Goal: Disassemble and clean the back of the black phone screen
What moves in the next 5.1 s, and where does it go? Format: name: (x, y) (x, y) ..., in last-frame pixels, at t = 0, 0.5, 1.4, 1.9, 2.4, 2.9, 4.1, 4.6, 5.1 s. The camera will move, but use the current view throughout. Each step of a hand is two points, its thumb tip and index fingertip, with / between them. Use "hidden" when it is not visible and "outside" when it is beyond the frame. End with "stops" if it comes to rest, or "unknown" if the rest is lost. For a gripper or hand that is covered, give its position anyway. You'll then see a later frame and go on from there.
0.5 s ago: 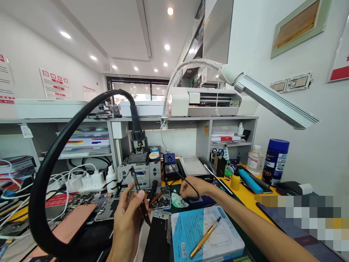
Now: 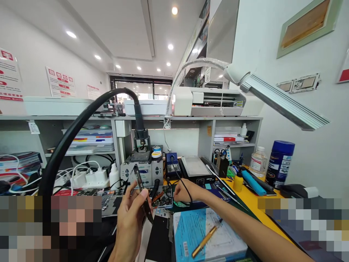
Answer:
black phone screen: (143, 194) (144, 194) (156, 207) (166, 211) (171, 207) (174, 197) hidden (196, 166) (196, 166)
gold craft knife: (207, 239) (207, 239) (207, 239) (207, 239) (207, 239) (207, 239) (207, 239) (207, 239) (223, 231)
left hand: (148, 189)/(140, 179) (148, 189)/(140, 179) (150, 191)/(166, 184) (159, 198)/(171, 191) (167, 197)/(169, 188) (174, 201)/(164, 193) (165, 198)/(169, 197) (166, 201)/(168, 202) (204, 245)/(198, 246)
right hand: (173, 202)/(172, 198) (176, 198)/(176, 194) (196, 202)/(194, 205) (181, 253)/(183, 224) (195, 230)/(185, 221) (186, 225)/(190, 226) unknown

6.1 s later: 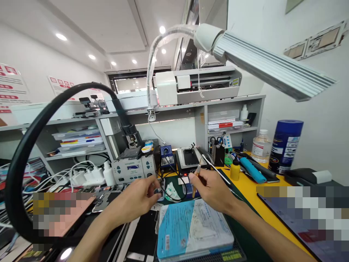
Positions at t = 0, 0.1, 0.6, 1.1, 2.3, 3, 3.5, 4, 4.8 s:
gold craft knife: (195, 183) (193, 187) (187, 186) (189, 187) (189, 186) (189, 186) (186, 190) (185, 199) (184, 198)
white-framed phone screen assembly: (146, 231) (146, 231) (149, 220) (151, 212) (145, 204) (153, 209) hidden hidden hidden
left hand: (162, 195)/(161, 194) (152, 204)/(153, 200) unknown
right hand: (189, 175)/(197, 189) (187, 181)/(198, 195) (185, 193)/(192, 202) (185, 191)/(193, 201) (185, 189)/(193, 200) (184, 188)/(192, 200) (185, 193)/(191, 202) (184, 200)/(190, 209) (185, 200)/(192, 207)

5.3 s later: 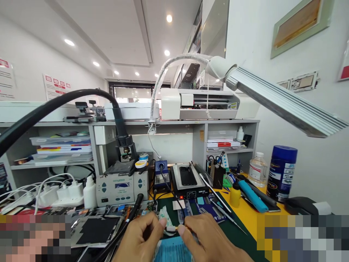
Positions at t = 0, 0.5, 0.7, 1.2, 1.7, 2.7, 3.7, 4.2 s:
gold craft knife: (180, 229) (188, 228) (187, 226) (185, 226) (183, 228) (183, 224) (179, 245) (177, 249)
left hand: (166, 215)/(154, 240) (168, 215)/(156, 240) (168, 212)/(158, 238) (167, 213)/(159, 236) (166, 215)/(156, 245) (167, 210)/(161, 232) (166, 215)/(170, 224) (168, 216)/(169, 221)
right hand: (183, 227)/(190, 240) (182, 228)/(196, 241) (182, 228)/(196, 238) (182, 226)/(194, 240) (182, 224)/(195, 241) (184, 224)/(188, 237) (169, 241)/(177, 253) (169, 255)/(179, 250)

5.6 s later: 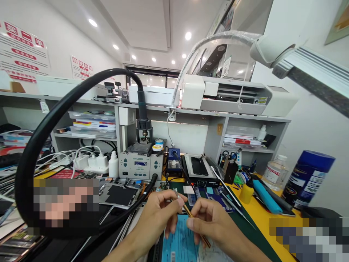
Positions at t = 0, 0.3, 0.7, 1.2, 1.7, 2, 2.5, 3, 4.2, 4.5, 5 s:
tiny phone component: (179, 196) (179, 196) (179, 196) (178, 195) (178, 195) (179, 196) (179, 195) (179, 195) (176, 198) (175, 197) (170, 197)
left hand: (185, 196)/(182, 209) (186, 197)/(182, 208) (186, 196)/(183, 208) (186, 196)/(183, 206) (186, 195)/(183, 210) (187, 196)/(180, 209) (186, 194)/(180, 210) (185, 195)/(179, 209) (183, 193)/(176, 209) (182, 193)/(173, 210) (180, 191)/(171, 210)

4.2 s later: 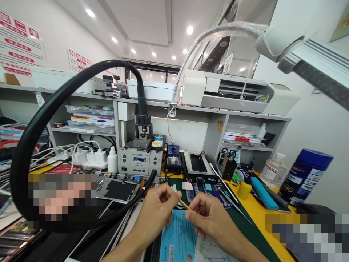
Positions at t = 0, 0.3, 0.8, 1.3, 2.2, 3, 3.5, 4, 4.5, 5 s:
gold craft knife: (191, 212) (191, 212) (192, 212) (191, 206) (195, 206) (195, 203) (195, 204) stops
tiny phone component: (175, 194) (175, 193) (169, 192) (165, 188) (184, 205) (173, 190) (167, 189) (168, 190) (175, 191) (175, 190)
left hand: (182, 188)/(175, 204) (181, 189)/(172, 205) (180, 186)/(170, 205) (179, 185)/(171, 204) (184, 196)/(182, 202) (179, 189)/(178, 196) (180, 187)/(173, 199) (180, 185)/(174, 203) (181, 191)/(179, 200) (182, 186)/(174, 204)
right hand: (183, 212)/(191, 215) (183, 213)/(191, 215) (183, 211)/(191, 214) (184, 206)/(186, 209) (187, 206)/(182, 204) (191, 204)/(183, 198) (190, 205)/(182, 198) (190, 207)/(183, 201) stops

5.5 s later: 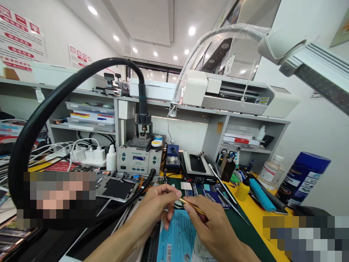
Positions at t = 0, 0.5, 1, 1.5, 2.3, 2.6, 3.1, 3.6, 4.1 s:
tiny phone component: (176, 192) (174, 189) (167, 187) (172, 190) (168, 187) (170, 189) (169, 189) (167, 187) (164, 192)
left hand: (182, 189)/(178, 198) (181, 186)/(173, 201) (179, 183)/(170, 203) (181, 188)/(170, 202) stops

